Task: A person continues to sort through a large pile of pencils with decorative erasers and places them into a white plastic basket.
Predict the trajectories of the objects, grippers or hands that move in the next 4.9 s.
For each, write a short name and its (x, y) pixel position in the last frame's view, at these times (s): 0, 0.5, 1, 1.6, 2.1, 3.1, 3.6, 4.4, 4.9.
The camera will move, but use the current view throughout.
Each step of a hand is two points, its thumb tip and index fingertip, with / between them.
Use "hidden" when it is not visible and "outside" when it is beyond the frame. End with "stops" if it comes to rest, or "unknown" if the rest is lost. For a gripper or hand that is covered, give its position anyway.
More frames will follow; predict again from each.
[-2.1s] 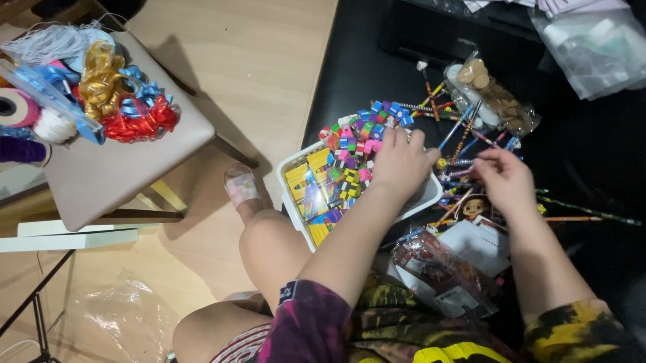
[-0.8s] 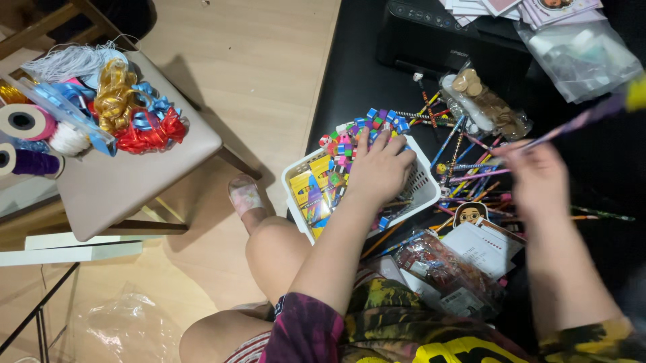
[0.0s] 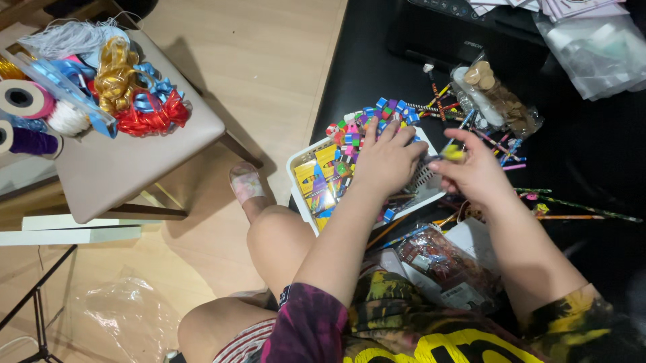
purple pencil with yellow eraser: (444, 159) (435, 141) (424, 133) hidden hidden hidden hidden hidden hidden
orange patterned pencil with white eraser: (471, 142) (471, 142) (471, 142) (472, 142) (558, 121) (427, 137) hidden hidden hidden
striped pencil with smiley eraser: (476, 160) (476, 160) (476, 160) (476, 160) (476, 160) (476, 160) (476, 160) (519, 147) (428, 155)
left hand: (419, 155)/(424, 147) (417, 153)/(430, 131) (417, 156)/(430, 132) (413, 159)/(429, 141) (414, 152)/(423, 130) (414, 157)/(422, 133) (412, 160)/(430, 141) (414, 155)/(427, 138) (413, 155)/(426, 136)
right hand: (430, 169)/(446, 135) (433, 144)/(440, 134) (475, 135)/(477, 116) (466, 163)/(459, 160) (520, 132)/(594, 102) (425, 149)/(429, 133) (469, 135)/(477, 110) (545, 126)/(590, 125) (421, 159)/(431, 144)

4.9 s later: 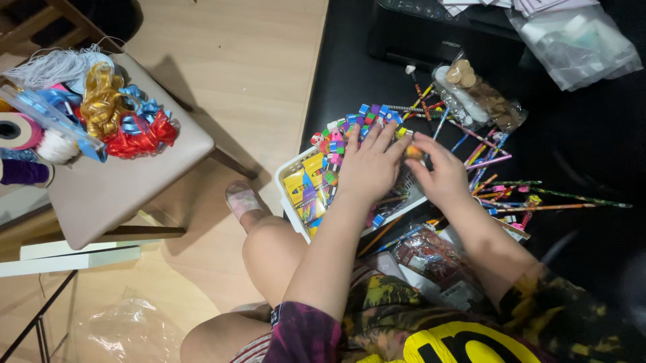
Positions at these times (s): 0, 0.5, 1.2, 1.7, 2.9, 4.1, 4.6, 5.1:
striped pencil with smiley eraser: (413, 155) (406, 142) stops
pencil with pink eraser: hidden hidden hidden (445, 188) (408, 168) hidden hidden hidden
yellow pencil with purple and green eraser: hidden hidden hidden hidden hidden (481, 166) (443, 154) (433, 168)
left hand: (398, 157)/(409, 137) (393, 164)/(417, 147) stops
right hand: (406, 160)/(414, 144) (451, 126)/(451, 111) (423, 162)/(431, 144) (423, 176)/(424, 172) (401, 178)/(412, 162) (459, 174)/(451, 170) (444, 168)/(476, 117) (411, 160)/(420, 143)

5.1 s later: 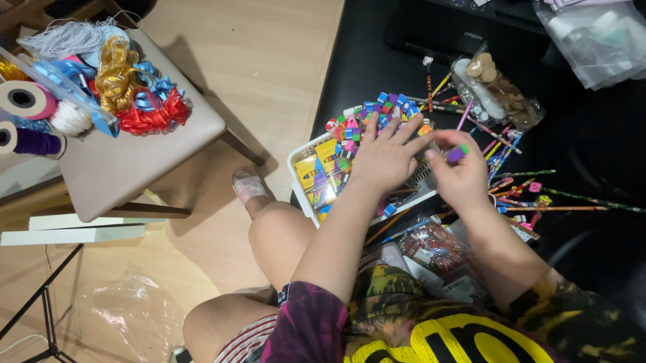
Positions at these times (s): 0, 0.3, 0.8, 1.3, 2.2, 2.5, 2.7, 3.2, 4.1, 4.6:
bunch of pencils with colorful erasers: (376, 132) (376, 132) (375, 132) (374, 132) (377, 133) (376, 133) (376, 133) (377, 132) (387, 146) (381, 138)
yellow pencil with purple and green eraser: (449, 159) (443, 167) (431, 166) (421, 166) hidden hidden hidden hidden hidden hidden
pink pencil with small eraser topper: hidden hidden hidden hidden hidden (497, 157) (474, 161) (423, 154) hidden hidden
left hand: (413, 156)/(432, 134) (413, 157)/(432, 134) (412, 157)/(433, 134) (419, 153)/(433, 132) (416, 153)/(433, 134) (414, 155)/(431, 133) (414, 153)/(432, 134) (415, 155)/(435, 118) (442, 217)/(447, 207) (421, 170)/(424, 166)
right hand: (427, 150)/(438, 133) (436, 169)/(454, 131) (439, 156)/(451, 153) (422, 168)/(421, 153) (439, 182)/(439, 174) (560, 128)/(559, 122) (523, 143)/(532, 141) (428, 164)/(423, 159) (478, 153)/(479, 139) (456, 198)/(450, 183)

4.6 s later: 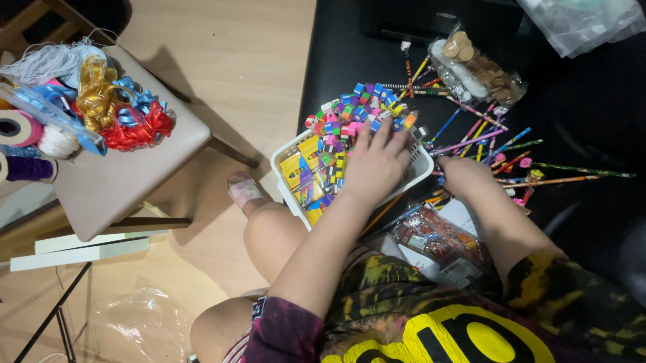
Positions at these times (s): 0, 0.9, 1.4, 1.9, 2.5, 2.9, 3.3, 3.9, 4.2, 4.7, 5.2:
red-pink pencil with dark eraser: hidden (499, 130) (447, 136) (411, 128) (409, 133) (412, 131) (417, 129) (416, 127) hidden hidden hidden
pencil with pink block eraser: hidden hidden hidden hidden (400, 171) (400, 171) (400, 171) (400, 171) (400, 171) (404, 172) (412, 156)
left hand: (403, 157)/(405, 153) (405, 174)/(443, 161) (413, 157)/(422, 145) (397, 149)/(403, 133) (405, 206)/(410, 189) (411, 181)/(402, 161) (407, 172)/(404, 163) (403, 166)/(425, 137) (395, 170)/(417, 139) (397, 155)/(418, 134) (396, 156)/(416, 135)
right hand: (447, 181)/(440, 166) (519, 109)/(551, 77) (454, 135)/(476, 116) (409, 147)/(408, 134) (407, 147)/(418, 135) (416, 142)/(417, 137) (420, 141)/(423, 134) (427, 146)/(419, 140) (470, 132)/(468, 124) (401, 179)/(402, 166) (413, 154)/(414, 153)

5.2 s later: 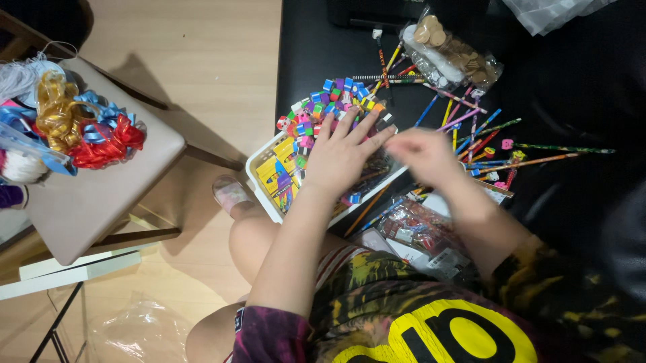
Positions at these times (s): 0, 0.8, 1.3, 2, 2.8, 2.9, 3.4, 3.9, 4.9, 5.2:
bunch of pencils with colorful erasers: (333, 122) (330, 125) (331, 126) (331, 126) (335, 131) (335, 131) (338, 140) (334, 146) (344, 138) (343, 139)
pencils with round pink and green-purple erasers: hidden (416, 134) (453, 91) (389, 143) (394, 146) stops
brown-orange pencil with white eraser: hidden hidden hidden hidden hidden hidden (365, 223) (365, 223) (395, 205) (396, 207)
left hand: (372, 153)/(390, 130) (365, 145)/(388, 129) (362, 147)/(390, 129) (368, 147)/(387, 131) (377, 154)/(392, 130) (380, 156)/(393, 131) (328, 151)/(323, 126) (293, 173)/(284, 162) (309, 172)/(290, 161) (291, 165)/(284, 159)
right hand: (389, 149)/(390, 148) (422, 143)/(414, 125) (460, 99)/(477, 55) (380, 146)/(395, 140) (414, 169)/(413, 162) (404, 183)/(405, 174) (405, 190)/(408, 182) (414, 200)/(410, 190) (430, 190)/(426, 190) (437, 179)/(424, 181)

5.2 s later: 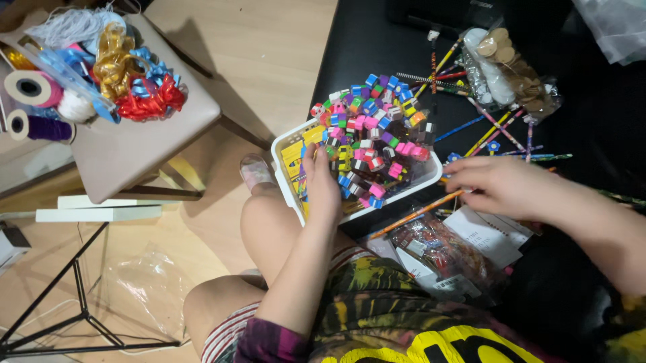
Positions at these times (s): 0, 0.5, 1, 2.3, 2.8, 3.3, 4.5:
bunch of pencils with colorful erasers: (376, 134) (383, 134) (386, 132) (396, 134) (393, 133) (383, 136) (383, 136)
brown-orange pencil with white eraser: (416, 214) (442, 174) (434, 169) (436, 178) stops
left hand: (318, 150)/(312, 143) (349, 155)/(341, 139) (381, 148)/(375, 127) (379, 117)/(351, 83) (391, 139)/(373, 94) (372, 213)/(336, 186) (383, 215)/(347, 165)
right hand: (467, 195)/(452, 194) (495, 181)/(480, 162) (441, 179)/(441, 170) (480, 121)/(479, 104) (473, 174)/(461, 153) (465, 163)/(468, 160) (459, 114)/(476, 109)

